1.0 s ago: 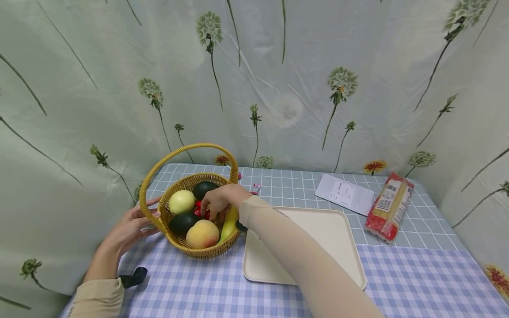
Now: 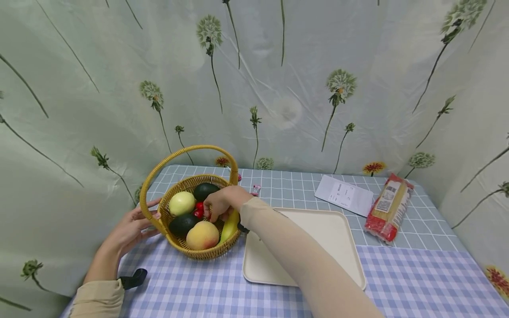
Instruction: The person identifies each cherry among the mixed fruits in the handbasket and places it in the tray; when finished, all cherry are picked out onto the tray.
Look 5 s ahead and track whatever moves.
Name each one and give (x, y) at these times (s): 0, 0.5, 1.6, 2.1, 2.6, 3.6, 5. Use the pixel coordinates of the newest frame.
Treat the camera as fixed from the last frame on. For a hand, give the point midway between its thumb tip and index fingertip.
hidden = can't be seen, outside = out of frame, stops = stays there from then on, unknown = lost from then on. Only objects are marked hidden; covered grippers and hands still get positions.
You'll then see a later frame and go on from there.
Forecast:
red cherry with stem: hidden hidden (218, 214) (224, 205) (245, 202) (287, 206) (299, 223)
right hand: (207, 223) (209, 223) (209, 214) (219, 209) (241, 205) (285, 209) (298, 224)

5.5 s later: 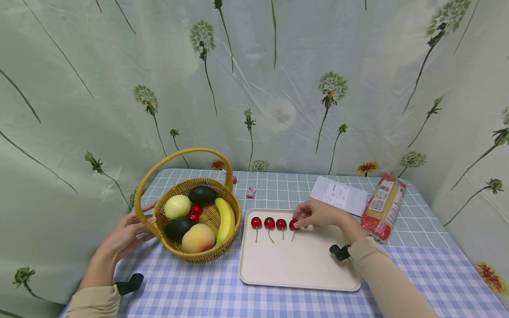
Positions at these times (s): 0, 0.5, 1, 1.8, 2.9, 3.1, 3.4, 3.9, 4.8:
right hand: (293, 226) (293, 226) (293, 223) (240, 200) (182, 217) (181, 220) (184, 221) (190, 223) (197, 225)

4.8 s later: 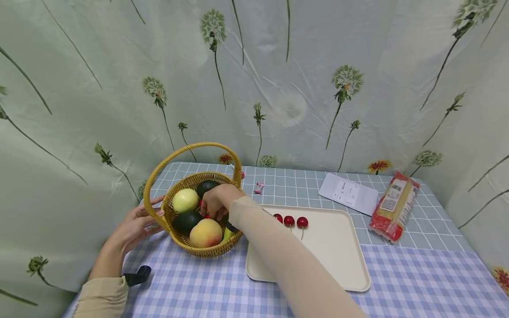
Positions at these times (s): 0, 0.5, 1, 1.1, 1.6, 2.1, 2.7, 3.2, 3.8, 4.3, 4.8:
red cherry with stem: (203, 213) (204, 213) (202, 204) (203, 203) (216, 200) (244, 199) (275, 200) (294, 204) (312, 210) (316, 217) (315, 223)
right hand: (204, 220) (207, 220) (201, 212) (200, 211) (210, 205) (237, 203) (271, 203) (290, 205) (310, 212) (313, 219) (313, 223)

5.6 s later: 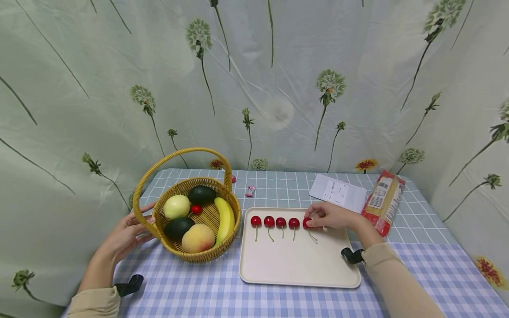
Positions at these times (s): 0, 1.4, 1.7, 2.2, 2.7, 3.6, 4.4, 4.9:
right hand: (305, 223) (305, 224) (305, 224) (303, 213) (278, 202) (235, 199) (205, 203) (192, 207)

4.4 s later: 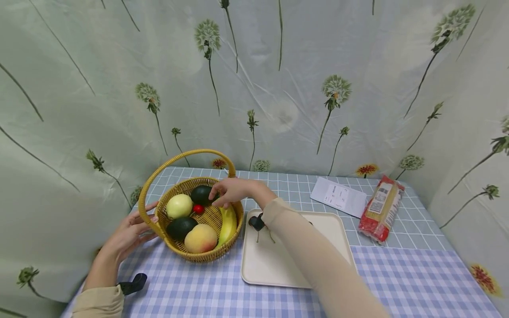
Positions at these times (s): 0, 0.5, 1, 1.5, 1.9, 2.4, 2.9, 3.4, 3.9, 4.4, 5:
bright red cherry with stem: (199, 208) (199, 208) (196, 208) (197, 209) (199, 211) (200, 212) (203, 214) (204, 214) (208, 207) (229, 199) (275, 201)
right hand: (208, 204) (195, 207) (189, 210) (190, 214) (193, 217) (198, 218) (200, 218) (200, 218) (204, 211) (224, 203) (271, 205)

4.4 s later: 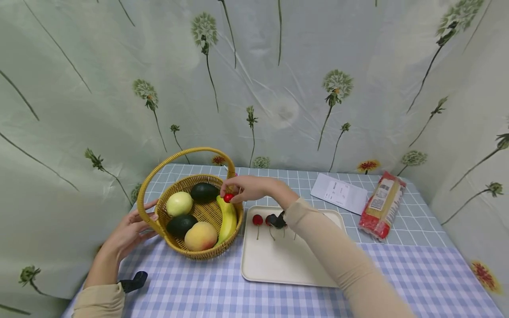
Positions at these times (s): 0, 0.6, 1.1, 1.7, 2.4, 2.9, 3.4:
bright red cherry with stem: (228, 197) (275, 198) (314, 212) (324, 225) stops
right hand: (224, 201) (270, 203) (309, 216) (320, 229) stops

